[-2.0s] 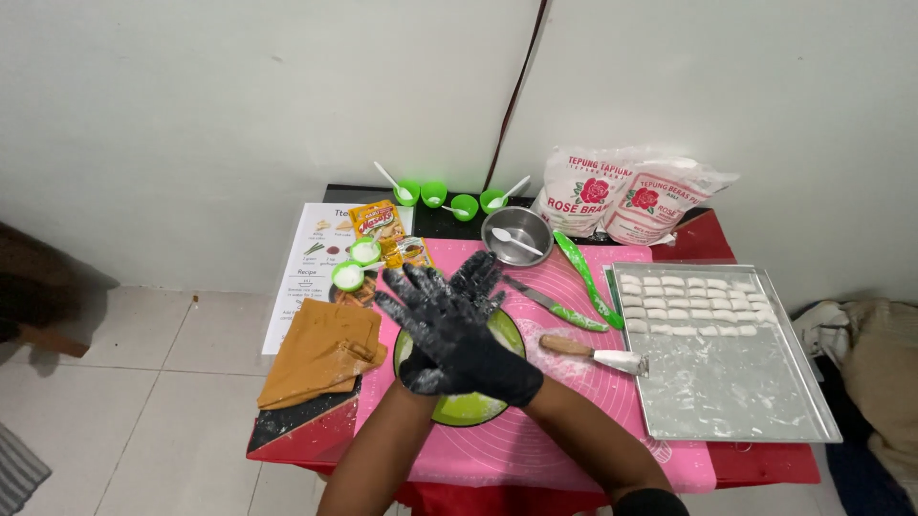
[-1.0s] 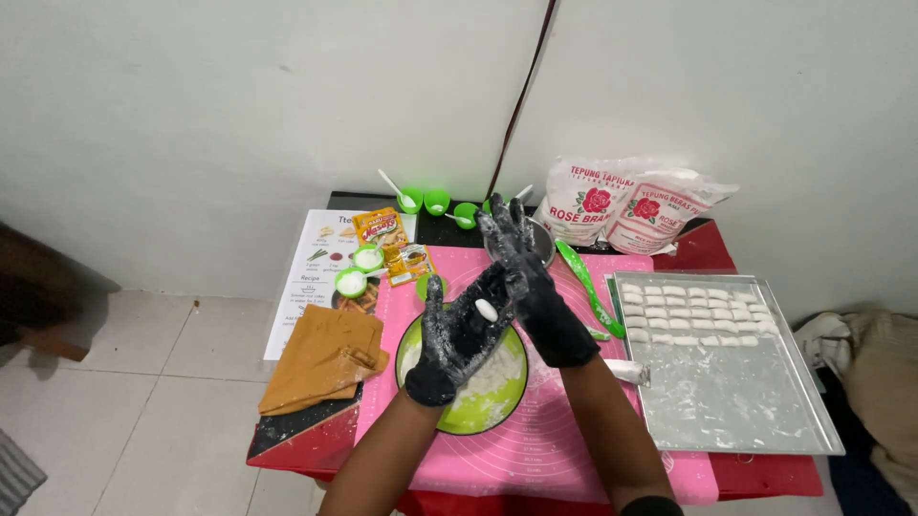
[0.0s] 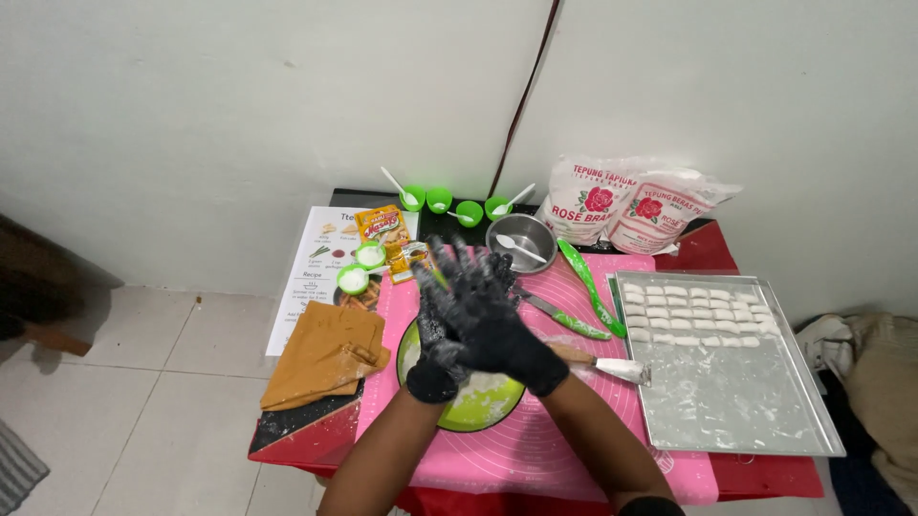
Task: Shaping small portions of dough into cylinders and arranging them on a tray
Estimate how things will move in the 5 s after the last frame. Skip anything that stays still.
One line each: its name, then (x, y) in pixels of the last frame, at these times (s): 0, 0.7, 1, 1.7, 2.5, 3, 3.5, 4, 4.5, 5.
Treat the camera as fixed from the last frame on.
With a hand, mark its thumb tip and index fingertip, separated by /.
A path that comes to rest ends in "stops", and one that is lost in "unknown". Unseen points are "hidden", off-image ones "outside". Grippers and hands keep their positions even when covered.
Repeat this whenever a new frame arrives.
small white dough cylinder: hidden hidden hidden (460, 307) (568, 420) stops
wooden-handled metal scraper: (598, 363) (598, 363) (598, 363) (598, 363) (598, 363) (562, 356) (616, 402) (614, 403) (610, 398) (596, 396)
left hand: (427, 272)/(482, 267) (425, 271)/(485, 262) (423, 276)/(485, 264) (412, 280)/(437, 258) (423, 277)/(445, 249) stops
right hand: (416, 350)/(413, 274) (443, 313)/(437, 246) (412, 350)/(404, 274) (454, 318)/(459, 291) (574, 422)/(568, 396) (585, 360)/(585, 342) (608, 409)/(618, 386) (604, 408)/(613, 388) (598, 402)/(606, 381) (585, 405)/(595, 381)

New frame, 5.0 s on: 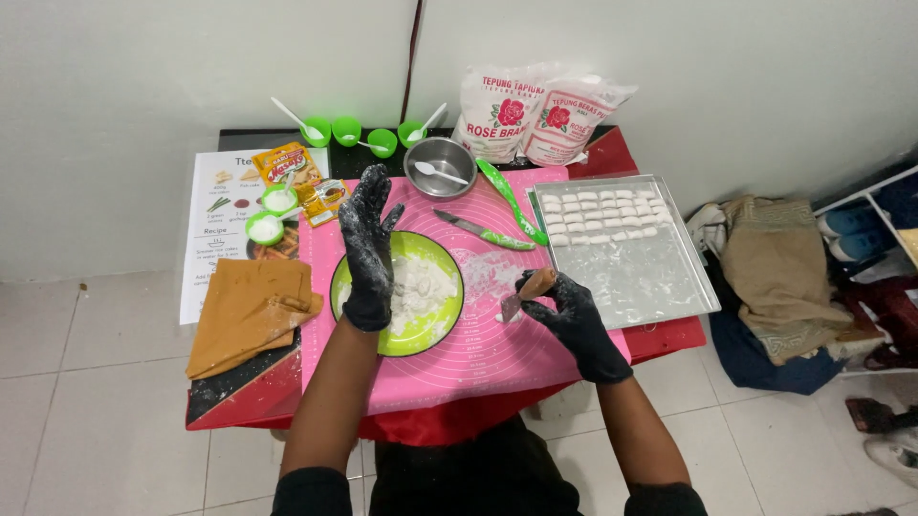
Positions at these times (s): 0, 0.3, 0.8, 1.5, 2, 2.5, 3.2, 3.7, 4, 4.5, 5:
small white dough cylinder: (502, 318) (502, 318) (502, 318) (502, 318) hidden hidden (664, 226) hidden hidden hidden (661, 229)
wooden-handled metal scraper: (526, 294) (524, 294) (521, 293) (498, 281) (531, 277) stops
right hand: (518, 305)/(524, 283) (513, 304)/(520, 285) (511, 301)/(518, 281) (514, 294)/(508, 273) (503, 331)/(491, 309) (509, 330)/(507, 308) (671, 233)/(674, 220) (658, 234)/(657, 219) (661, 227)/(661, 215) (660, 230)/(662, 218) (629, 245)/(627, 235)

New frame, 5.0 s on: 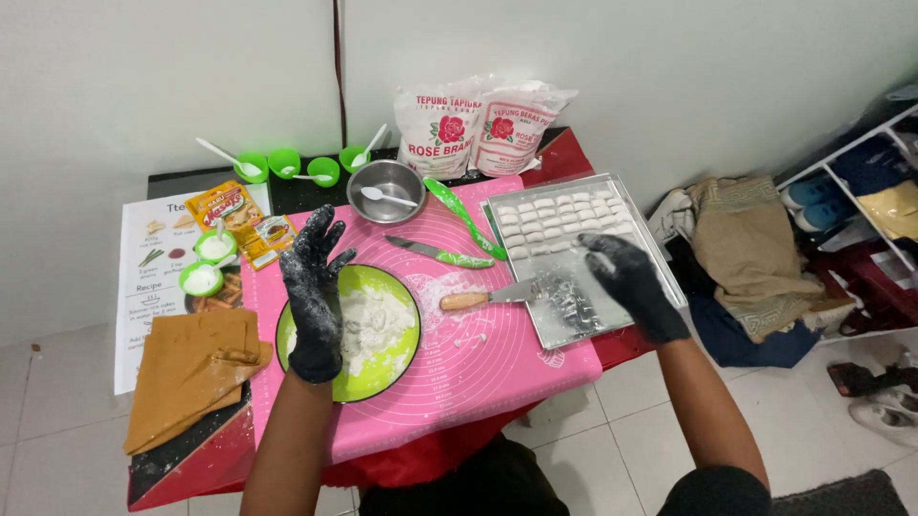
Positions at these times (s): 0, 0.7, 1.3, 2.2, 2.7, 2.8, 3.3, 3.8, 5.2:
left hand: (285, 252)/(317, 214) (271, 253)/(301, 216) (261, 249)/(288, 214) (222, 252)/(252, 216) (217, 247)/(259, 215) (219, 248)/(259, 217) (220, 248)/(264, 217) (222, 246)/(267, 218) (226, 245)/(278, 214)
right hand: (585, 255)/(582, 245) (457, 352)/(452, 336) (442, 348)/(438, 339) (351, 327)/(349, 312) (323, 359)/(317, 336) (325, 357)/(324, 337) (315, 345)/(328, 335) (309, 335)/(314, 325) (337, 318)/(334, 308)

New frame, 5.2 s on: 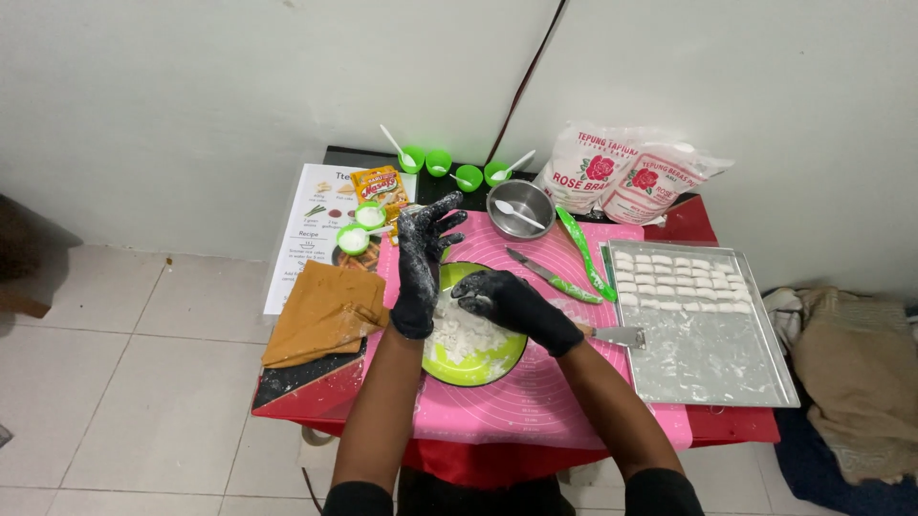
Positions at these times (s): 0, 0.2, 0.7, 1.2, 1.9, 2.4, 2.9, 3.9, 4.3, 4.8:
left hand: (401, 213)/(445, 198) (399, 212)/(444, 198) (398, 215)/(442, 201) (401, 215)/(444, 200) (399, 213)/(445, 198) (404, 215)/(450, 201) (405, 216)/(453, 203) (468, 227)/(503, 221) (465, 221)/(505, 210) (452, 217)/(509, 212)
right hand: (459, 304)/(456, 294) (458, 314)/(455, 301) (476, 324)/(468, 308) (467, 329)/(464, 313) (467, 292)/(462, 281) (457, 290)/(456, 282) (464, 286)/(462, 277) (473, 284)/(478, 270) (469, 283)/(474, 273) (475, 294)/(474, 273)

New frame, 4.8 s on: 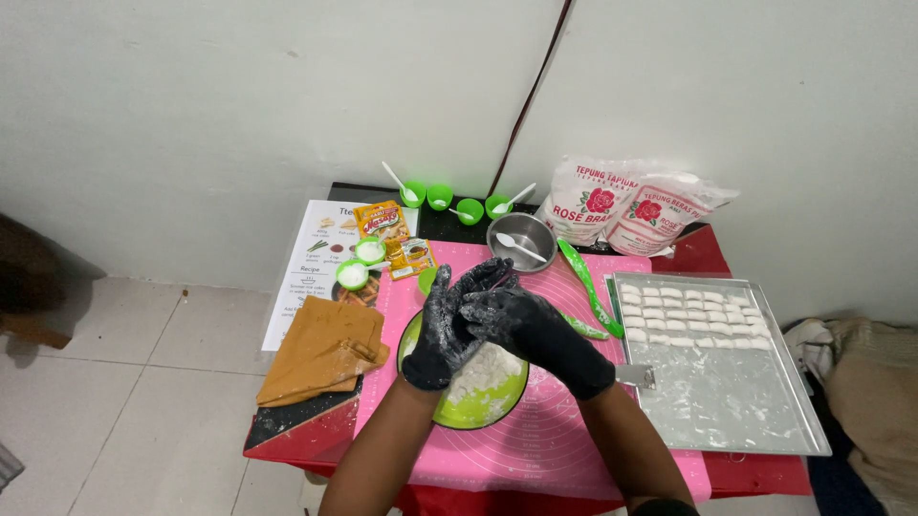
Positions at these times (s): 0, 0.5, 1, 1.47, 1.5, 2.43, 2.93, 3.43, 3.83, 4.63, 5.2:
left hand: (446, 257)/(503, 252) (436, 261)/(500, 257) (458, 260)/(497, 253) (459, 270)/(470, 262) (460, 269)/(471, 261) (466, 268)/(487, 260) (417, 281)/(443, 274) (390, 317)/(422, 310) (412, 302)/(448, 295) (444, 273)/(489, 270) (446, 270)/(484, 268)
right hand: (473, 333)/(472, 311) (476, 329)/(479, 321) (468, 332)/(471, 316) (488, 297)/(482, 273) (489, 298)/(483, 274) (502, 286)/(493, 256) (481, 288)/(463, 254) (443, 305)/(437, 260) (429, 325)/(424, 277) (469, 285)/(466, 233) (476, 289)/(470, 251)

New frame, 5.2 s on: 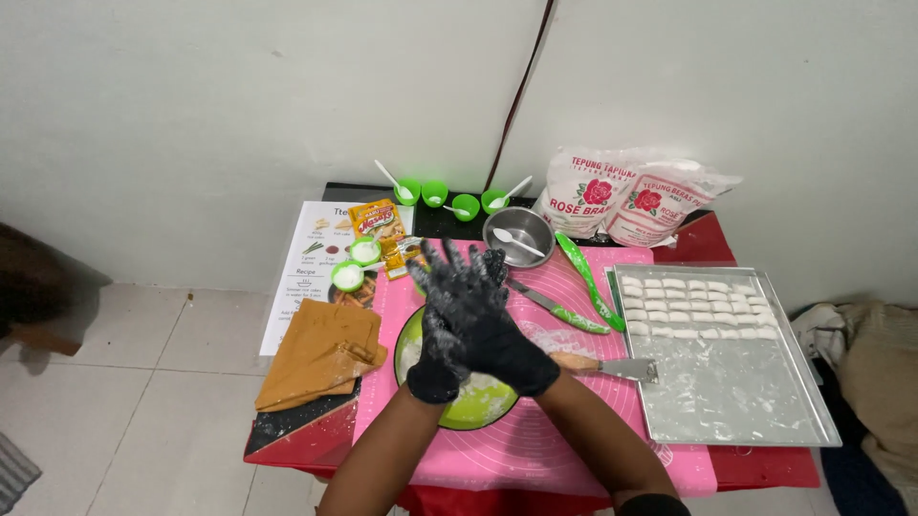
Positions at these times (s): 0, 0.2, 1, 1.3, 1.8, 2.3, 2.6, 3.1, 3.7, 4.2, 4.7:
left hand: (442, 269)/(480, 267) (440, 269)/(480, 267) (439, 271)/(491, 266) (446, 283)/(489, 269) (425, 289)/(469, 263) (443, 274)/(485, 275) (441, 270)/(486, 269) (422, 356)/(426, 290) (428, 265)/(497, 257) (417, 283)/(438, 252) (441, 287)/(444, 249)
right hand: (473, 288)/(465, 250) (466, 274)/(461, 230) (443, 306)/(441, 243) (454, 310)/(443, 244) (456, 287)/(453, 233) (413, 342)/(396, 282) (444, 303)/(442, 241) (511, 306)/(473, 262) (500, 284)/(497, 237) (457, 316)/(458, 288) (542, 381)/(542, 367)

